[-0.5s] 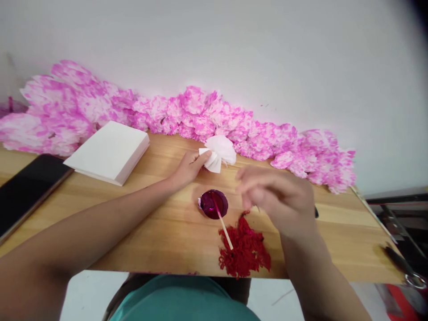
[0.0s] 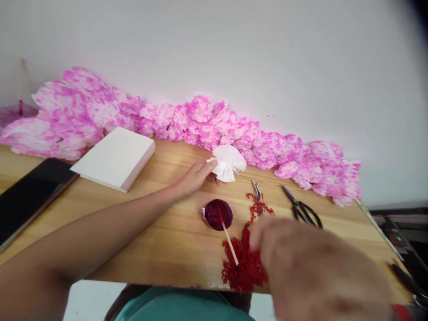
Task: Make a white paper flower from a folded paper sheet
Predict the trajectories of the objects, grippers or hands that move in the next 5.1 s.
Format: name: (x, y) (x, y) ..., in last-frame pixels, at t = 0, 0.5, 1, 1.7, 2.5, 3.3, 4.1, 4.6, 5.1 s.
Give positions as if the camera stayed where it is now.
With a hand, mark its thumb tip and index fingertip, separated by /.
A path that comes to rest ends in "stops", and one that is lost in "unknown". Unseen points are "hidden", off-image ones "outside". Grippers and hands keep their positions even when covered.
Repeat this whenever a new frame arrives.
left hand: (220, 160)/(219, 180) (221, 160)/(221, 181) (228, 171)/(227, 180) (228, 176)/(225, 179) (225, 177)/(222, 179) stops

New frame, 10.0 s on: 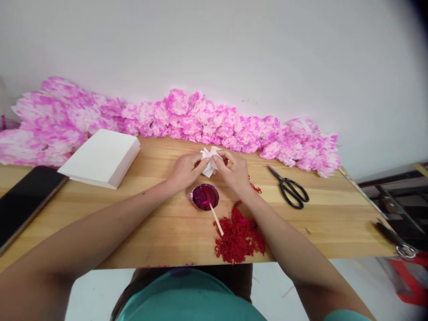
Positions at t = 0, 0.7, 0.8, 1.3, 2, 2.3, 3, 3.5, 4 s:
white paper flower: (211, 160) (212, 158) (212, 158) (211, 152) (212, 155) (213, 155) (209, 149) stops
right hand: (215, 156)/(213, 159) (219, 153)/(217, 156) (218, 154)/(216, 156) (233, 144)/(230, 153) (216, 157)/(218, 160) (223, 151)/(223, 154) (214, 158)/(218, 159) (222, 154)/(222, 156) (218, 160)/(221, 154)

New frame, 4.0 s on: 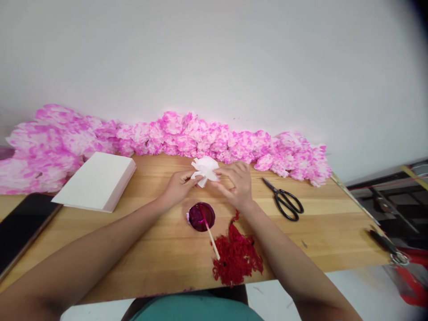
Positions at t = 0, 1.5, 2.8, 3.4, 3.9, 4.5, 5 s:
white paper flower: (205, 169) (202, 177) (202, 179) (205, 179) (204, 177) (204, 178) (202, 182)
left hand: (203, 177)/(201, 183) (200, 185)/(203, 188) (201, 185)/(201, 192) (196, 184)/(203, 188) (195, 184)/(202, 187) (196, 183)/(203, 187) (199, 185)/(199, 192)
right hand: (212, 179)/(214, 173) (206, 186)/(203, 181) (207, 182)/(206, 180) (220, 168)/(218, 169) (211, 178)/(213, 174) (223, 168)/(222, 172) (205, 173)/(207, 178)

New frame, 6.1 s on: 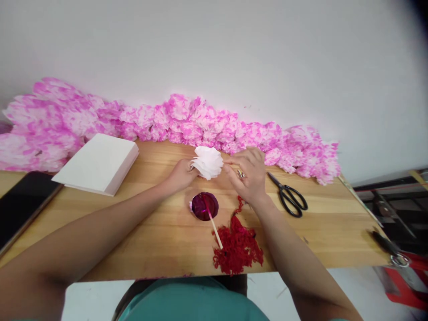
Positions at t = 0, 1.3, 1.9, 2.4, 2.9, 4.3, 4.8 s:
white paper flower: (207, 162) (207, 164) (209, 164) (205, 160) (206, 164) (205, 158) (201, 154)
left hand: (203, 168)/(206, 173) (203, 171)/(202, 176) (204, 169)/(205, 176) (204, 166)/(205, 172) (204, 171)/(203, 177) (206, 165)/(204, 171) (201, 156)/(205, 174)
right hand: (225, 165)/(223, 164) (211, 170)/(207, 169) (225, 157)/(229, 143) (214, 167)/(211, 165) (206, 166)/(204, 163) (226, 157)/(225, 159) unknown

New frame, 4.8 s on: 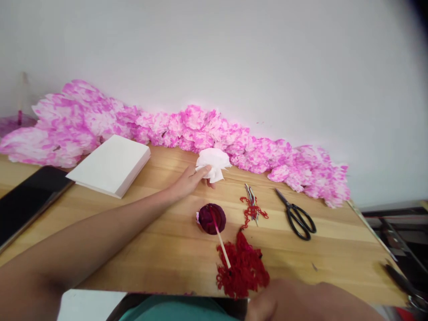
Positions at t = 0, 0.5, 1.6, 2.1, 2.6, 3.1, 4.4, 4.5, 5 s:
white paper flower: (213, 164) (216, 166) (218, 167) (224, 171) (224, 170) (225, 167) (225, 170) stops
left hand: (214, 166)/(214, 185) (212, 162)/(218, 187) (210, 162)/(212, 188) (219, 173)/(222, 185) (220, 178)/(221, 185) (223, 183)/(224, 179) (218, 181)/(218, 183) (219, 181)/(218, 183) (214, 177)/(215, 177)

